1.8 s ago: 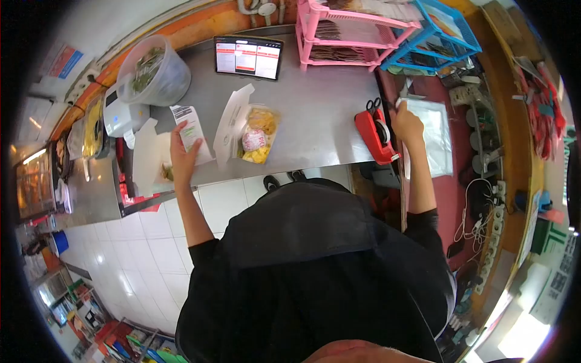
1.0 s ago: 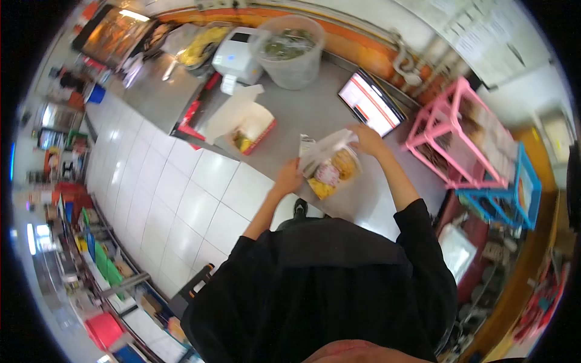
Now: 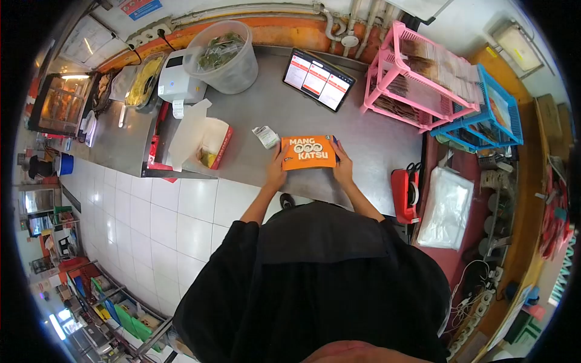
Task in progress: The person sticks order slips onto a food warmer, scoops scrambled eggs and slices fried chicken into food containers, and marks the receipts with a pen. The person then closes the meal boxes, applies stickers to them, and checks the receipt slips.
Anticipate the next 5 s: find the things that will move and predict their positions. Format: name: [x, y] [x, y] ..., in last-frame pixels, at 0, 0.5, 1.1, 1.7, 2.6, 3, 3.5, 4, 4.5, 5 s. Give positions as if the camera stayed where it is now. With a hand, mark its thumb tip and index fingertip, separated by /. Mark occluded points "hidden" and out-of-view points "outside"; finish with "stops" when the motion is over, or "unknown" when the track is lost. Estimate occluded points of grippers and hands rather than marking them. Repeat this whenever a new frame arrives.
orange Mang Katsu meal box: [308, 152] [306, 158] [303, 160] [303, 162] [305, 160] [328, 155] stops
strip of printed labels: [178, 109] [178, 109] [178, 109] [178, 109] [178, 109] [178, 109] [175, 123] [175, 129] [173, 138] [170, 152]
left hand: [287, 160]/[288, 144] [281, 156]/[284, 142] [280, 155]/[275, 147] [287, 175]/[285, 143] [289, 179]/[288, 145] [163, 112]/[153, 111] [173, 138]/[176, 133] [171, 153]/[175, 150] [169, 170]/[171, 168] [166, 178]/[169, 175]
right hand: [331, 153]/[331, 139] [331, 151]/[327, 138] [325, 149]/[332, 142] [326, 169]/[314, 143] [292, 183]/[283, 159] [309, 169]/[311, 146] [237, 173]/[239, 153] [211, 172]/[210, 155] [206, 178]/[206, 162] [202, 178]/[201, 164]

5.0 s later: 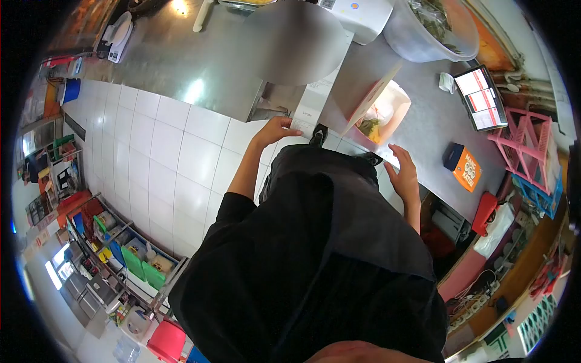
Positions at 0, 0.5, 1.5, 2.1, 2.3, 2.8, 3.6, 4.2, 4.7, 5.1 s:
strip of printed labels: [314, 98] [310, 116] [322, 91] [328, 84] [327, 88] [309, 109] [325, 68] [356, 53] stops
white printed sticker: hidden hidden hidden hidden hidden hidden hidden [471, 210] [466, 185] [463, 186]
left hand: [302, 135]/[301, 129] [297, 143]/[298, 132] [300, 154]/[304, 143] [309, 155]/[315, 148] [309, 157]/[316, 148] [304, 147]/[311, 141] [307, 148]/[302, 145] [461, 187]/[478, 181] [460, 181]/[474, 180] [462, 180]/[471, 182]
right hand: [387, 164]/[392, 146] [384, 163]/[387, 146] [326, 144]/[320, 135] [316, 150]/[315, 138] [320, 149]/[318, 143] [312, 147]/[312, 141] [348, 164]/[352, 161] [466, 214]/[476, 213] [465, 186]/[468, 194] [459, 186]/[467, 194]

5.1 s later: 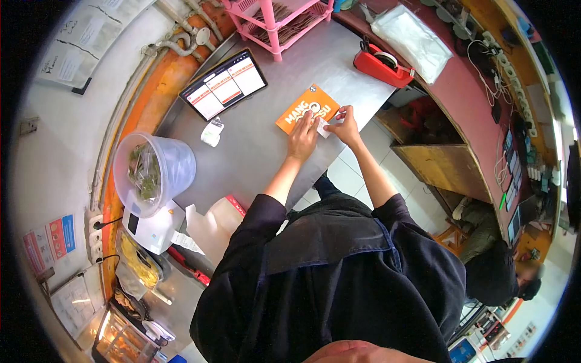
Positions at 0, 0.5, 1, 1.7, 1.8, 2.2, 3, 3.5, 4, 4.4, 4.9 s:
strip of printed labels: [185, 241] [185, 241] [185, 241] [207, 264] [209, 268] [206, 283] [193, 270] [191, 259] [191, 245] stops
white printed sticker: hidden hidden hidden hidden hidden hidden [213, 304] [208, 299] [192, 280] [201, 286] [253, 221]
left hand: [315, 130]/[318, 118] [318, 139]/[318, 121] [187, 276]/[177, 283] [241, 280]/[237, 272] [244, 289]/[240, 282] [241, 307]/[231, 297] [226, 313]/[209, 296] [219, 308]/[200, 292] [224, 305]/[204, 295] [209, 294]/[200, 274] [252, 219]/[251, 195]
right hand: [326, 128]/[340, 112] [326, 126]/[334, 114] [293, 157]/[297, 151] [207, 268]/[202, 266] [202, 282]/[196, 281] [213, 298]/[209, 297] [206, 294]/[203, 292] [195, 289]/[198, 285] [181, 275]/[181, 267] [218, 298]/[197, 280] [265, 227]/[252, 195]

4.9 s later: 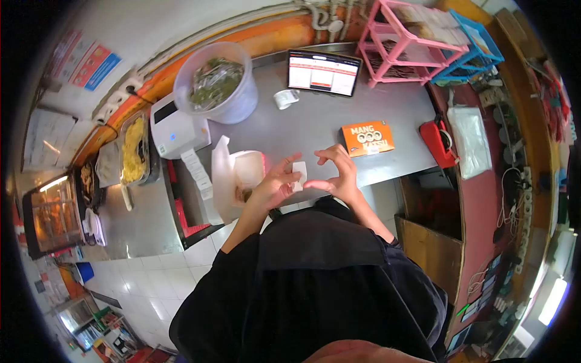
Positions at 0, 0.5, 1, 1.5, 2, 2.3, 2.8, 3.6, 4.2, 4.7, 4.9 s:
orange Mang Katsu meal box: [368, 139] [368, 139] [366, 138] [360, 139] [357, 137] [357, 137] [357, 137] [357, 137] [353, 136] [360, 138] [351, 136]
white receipt slip: [286, 98] [286, 98] [286, 98] [319, 115] [377, 137] [379, 141] [377, 142] [377, 142] [377, 150] [401, 136] [401, 136]
white printed sticker: [299, 175] [378, 141] [397, 135] [390, 135] [394, 140] [376, 122] [373, 120] [374, 121] hidden hidden hidden
left hand: [296, 174]/[304, 158] [310, 111]/[296, 98] [282, 101]/[272, 87] [315, 118]/[309, 106] [374, 142]/[370, 129] [374, 146]/[372, 134] [372, 148]/[372, 134] [372, 147]/[371, 134] [371, 146]/[373, 136] [357, 142]/[350, 126] [242, 160]/[219, 151]
right hand: [308, 185]/[320, 152] [379, 148]/[382, 146] [384, 138]/[396, 130] [374, 143]/[389, 140] [391, 144]/[397, 142] [376, 130]/[391, 123] [374, 128]/[393, 119] [388, 119]/[403, 108] [376, 138]/[371, 124] [361, 121]/[364, 100] [359, 155]/[353, 123]

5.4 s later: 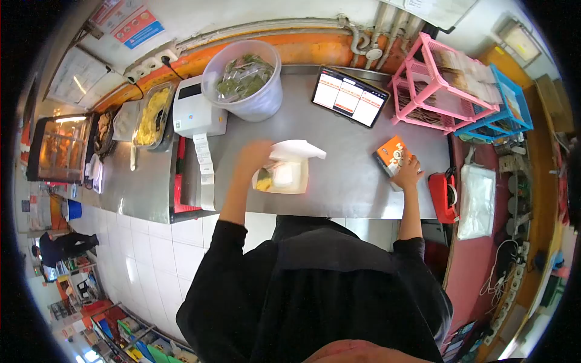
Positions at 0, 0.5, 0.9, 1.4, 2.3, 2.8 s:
orange Mang Katsu meal box: [394, 157] [396, 169] [400, 166] stops
red and white meal box: [281, 173] [348, 158] [362, 155] stops
left hand: [271, 150]/[272, 143] [343, 131]/[346, 131] [360, 136]/[367, 131] [303, 226]/[307, 222] [196, 249]/[197, 250] [188, 224]/[188, 223]
right hand: [392, 181]/[406, 148] [404, 184]/[401, 157] [410, 179]/[404, 152] [327, 192]/[331, 168] [330, 128]/[336, 107] [324, 125]/[329, 123]

